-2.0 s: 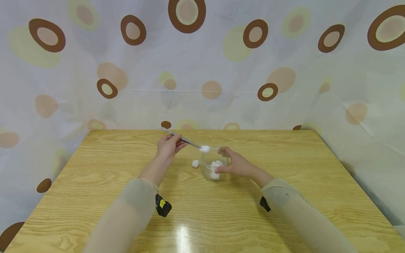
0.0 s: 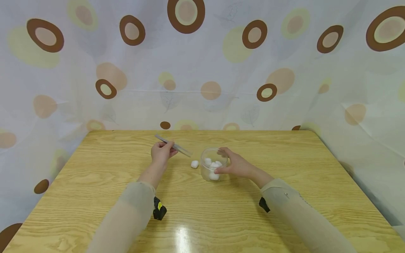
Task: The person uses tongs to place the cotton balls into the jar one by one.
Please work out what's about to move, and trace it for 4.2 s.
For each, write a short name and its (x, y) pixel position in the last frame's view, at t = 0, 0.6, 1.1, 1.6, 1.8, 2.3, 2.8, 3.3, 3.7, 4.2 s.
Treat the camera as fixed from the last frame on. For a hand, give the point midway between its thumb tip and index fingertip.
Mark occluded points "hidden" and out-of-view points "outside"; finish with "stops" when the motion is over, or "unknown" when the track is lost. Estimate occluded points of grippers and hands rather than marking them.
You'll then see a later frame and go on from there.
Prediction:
metal tongs: (174, 146) (175, 150) (179, 150) (179, 151) (177, 151) (173, 148) (172, 146) (174, 142) (181, 140) (189, 140)
white cotton ball: (195, 164) (195, 164) (195, 164) (195, 165) (194, 164) (192, 159) (193, 154) (195, 150) (203, 149) (210, 150)
left hand: (178, 142) (179, 146) (183, 147) (183, 148) (181, 148) (177, 145) (176, 143) (178, 139) (184, 137) (191, 137)

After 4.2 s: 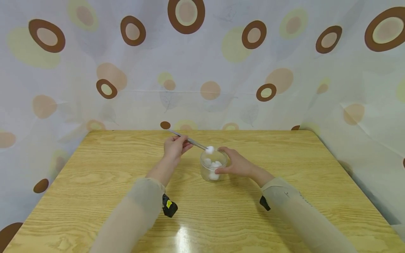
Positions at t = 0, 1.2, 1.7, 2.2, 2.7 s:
metal tongs: (189, 140) (189, 142) (181, 143) (181, 153) hidden
left hand: (191, 136) (192, 137) (186, 139) (186, 147) unknown

